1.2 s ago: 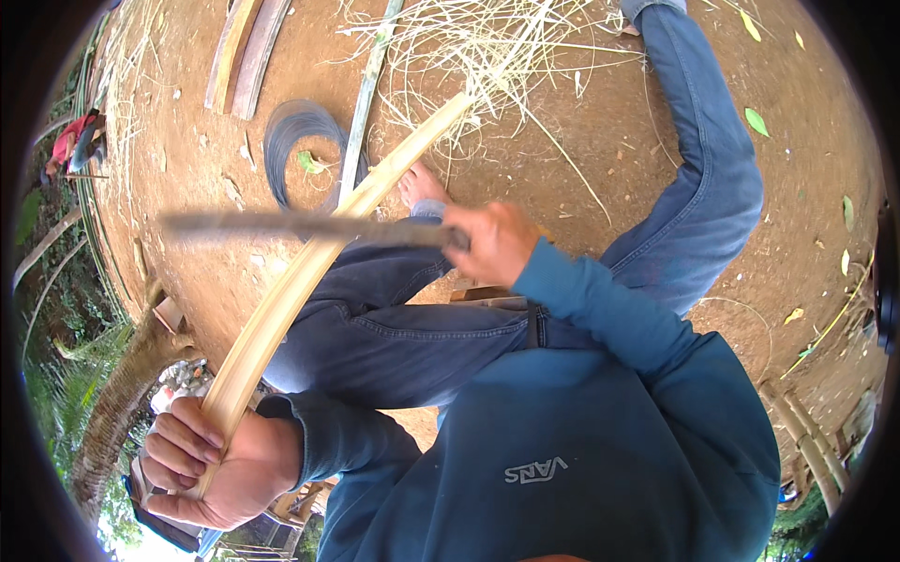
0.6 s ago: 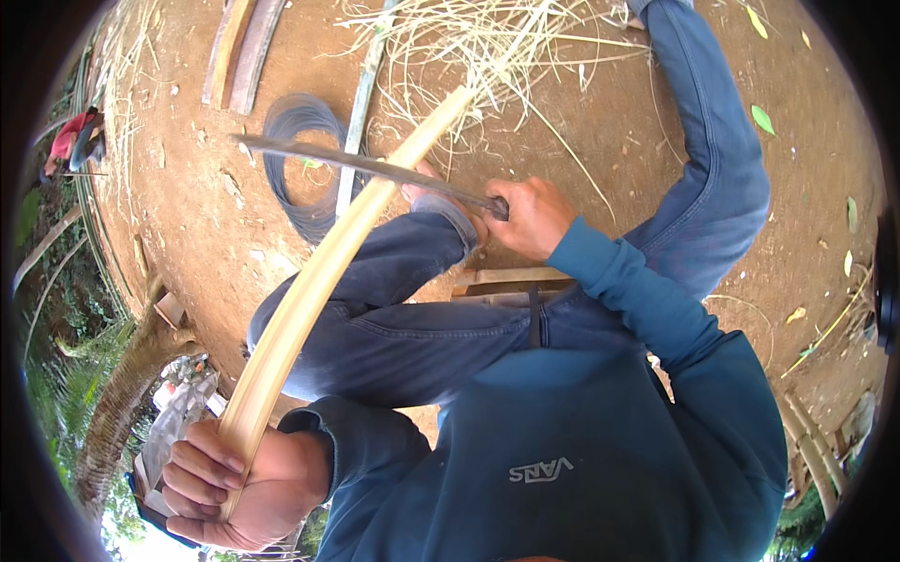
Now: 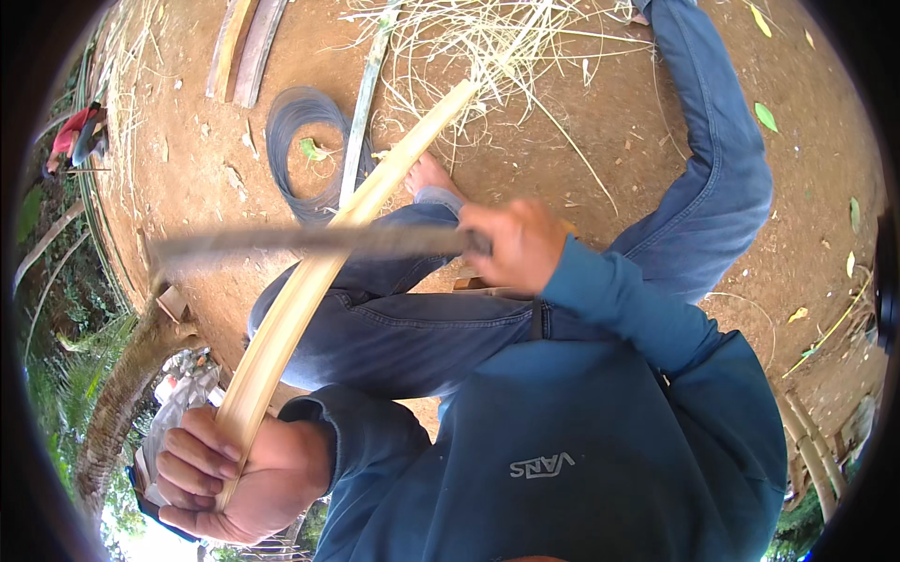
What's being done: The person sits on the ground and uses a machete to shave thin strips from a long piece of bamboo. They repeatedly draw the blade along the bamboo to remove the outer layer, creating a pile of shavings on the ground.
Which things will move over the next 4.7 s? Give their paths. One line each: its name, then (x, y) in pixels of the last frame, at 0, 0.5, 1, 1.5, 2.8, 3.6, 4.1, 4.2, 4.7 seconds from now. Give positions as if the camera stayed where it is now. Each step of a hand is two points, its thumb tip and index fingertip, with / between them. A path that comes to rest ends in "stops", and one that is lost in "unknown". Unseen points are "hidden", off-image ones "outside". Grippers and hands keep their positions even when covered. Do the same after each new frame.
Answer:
long bamboo strip: (323, 261) (338, 256) (348, 247) (338, 246) (295, 228) (320, 237) (299, 249) (296, 249) (293, 242)
machete: (326, 240) (416, 129) (406, 141) (386, 167) (499, 101) (387, 161) (450, 120) (477, 110) (484, 131)
left hand: (173, 511)/(217, 506) (188, 537)/(235, 527) (192, 535)/(240, 528) (183, 516)/(224, 508) (123, 459)/(159, 446) (167, 506)/(200, 472) (154, 478)/(191, 455) (150, 471)/(185, 448) (155, 479)/(182, 445)
right hand: (474, 248)/(478, 234) (509, 195)/(514, 187) (503, 196)/(509, 188) (503, 206)/(514, 202) (561, 147)/(566, 141) (501, 197)/(509, 194) (528, 163)/(533, 159) (546, 159)/(550, 152) (531, 177)/(535, 168)

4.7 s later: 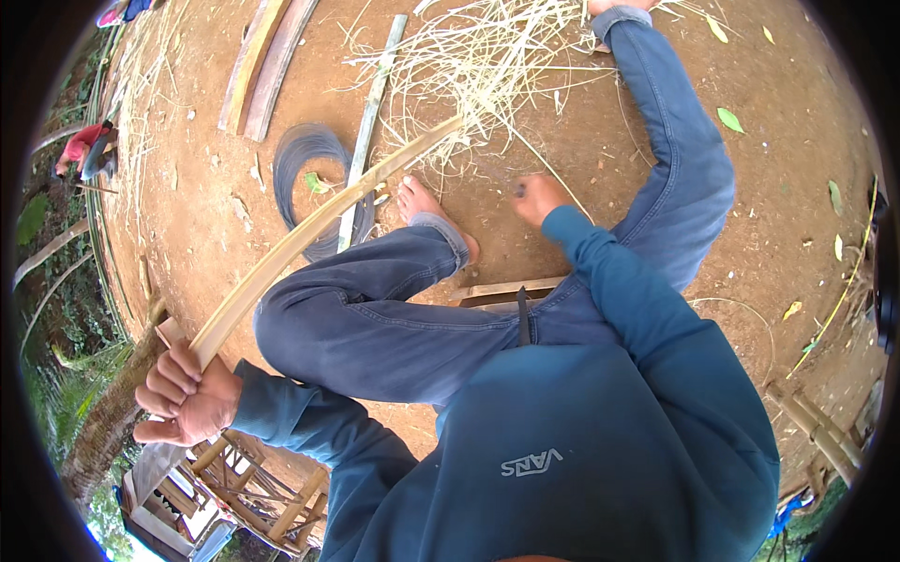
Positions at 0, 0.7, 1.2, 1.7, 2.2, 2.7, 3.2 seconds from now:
long bamboo strip: (302, 236) (316, 228) (310, 227) (307, 227) (301, 217) (265, 207) (271, 198)
machete: (471, 160) (388, 188) (394, 184) (442, 160) (515, 141) (382, 172) (406, 163)
left hand: (138, 439)/(172, 412) (139, 439)/(179, 433) (131, 427)/(172, 425) (130, 423)/(167, 421) (116, 396)/(148, 396) (109, 351)/(115, 309) (110, 355)/(116, 329)
right hand: (514, 199)/(518, 192) (493, 218)/(501, 212) (500, 217)/(507, 213) (523, 205)/(528, 203) (553, 189)/(561, 184) (488, 226)/(491, 219) (502, 216)/(511, 213)

